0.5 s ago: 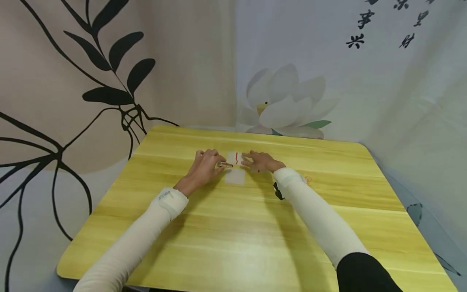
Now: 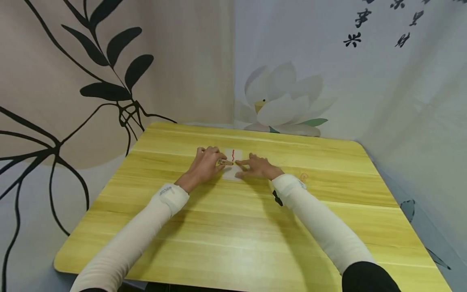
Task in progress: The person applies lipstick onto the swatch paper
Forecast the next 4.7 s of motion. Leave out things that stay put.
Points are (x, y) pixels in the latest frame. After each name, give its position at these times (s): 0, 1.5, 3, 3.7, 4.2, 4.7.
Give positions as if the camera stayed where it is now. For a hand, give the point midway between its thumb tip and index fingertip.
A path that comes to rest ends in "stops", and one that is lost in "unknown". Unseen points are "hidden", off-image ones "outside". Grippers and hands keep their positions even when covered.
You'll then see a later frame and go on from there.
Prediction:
red lipstick in gold tube: (225, 163) (229, 164) (227, 169) (227, 172) stops
left hand: (221, 163) (226, 165) (223, 171) (222, 173) (223, 175) (222, 177)

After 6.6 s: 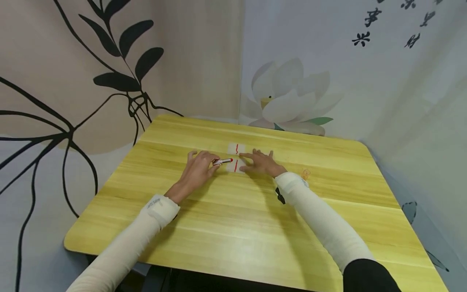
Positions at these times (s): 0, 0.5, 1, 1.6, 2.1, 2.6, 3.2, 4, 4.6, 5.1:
red lipstick in gold tube: (222, 161) (226, 158) (236, 151) (243, 152) (244, 154) (243, 154) (243, 156) (242, 158) stops
left hand: (215, 165) (220, 162) (230, 156) (239, 156) (240, 159) (240, 158) (240, 160) (240, 161) stops
right hand: (236, 161) (238, 155) (241, 149) (241, 150) (241, 153) (240, 152) (240, 153) stops

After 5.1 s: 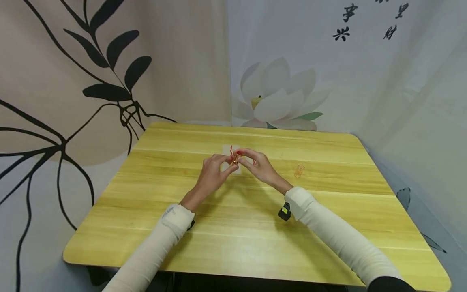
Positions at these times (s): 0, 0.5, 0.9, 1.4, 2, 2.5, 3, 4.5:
red lipstick in gold tube: (235, 159) (236, 161) (234, 159) (232, 164) (235, 164) (242, 163) (244, 162) (236, 163)
translucent orange lipstick cap: (299, 171) (299, 171) (297, 167) (294, 163) (290, 157) (262, 151) (258, 154) (244, 158)
right hand: (232, 156) (234, 157) (250, 147) (284, 163) (282, 158) (258, 149) (251, 155) (238, 156)

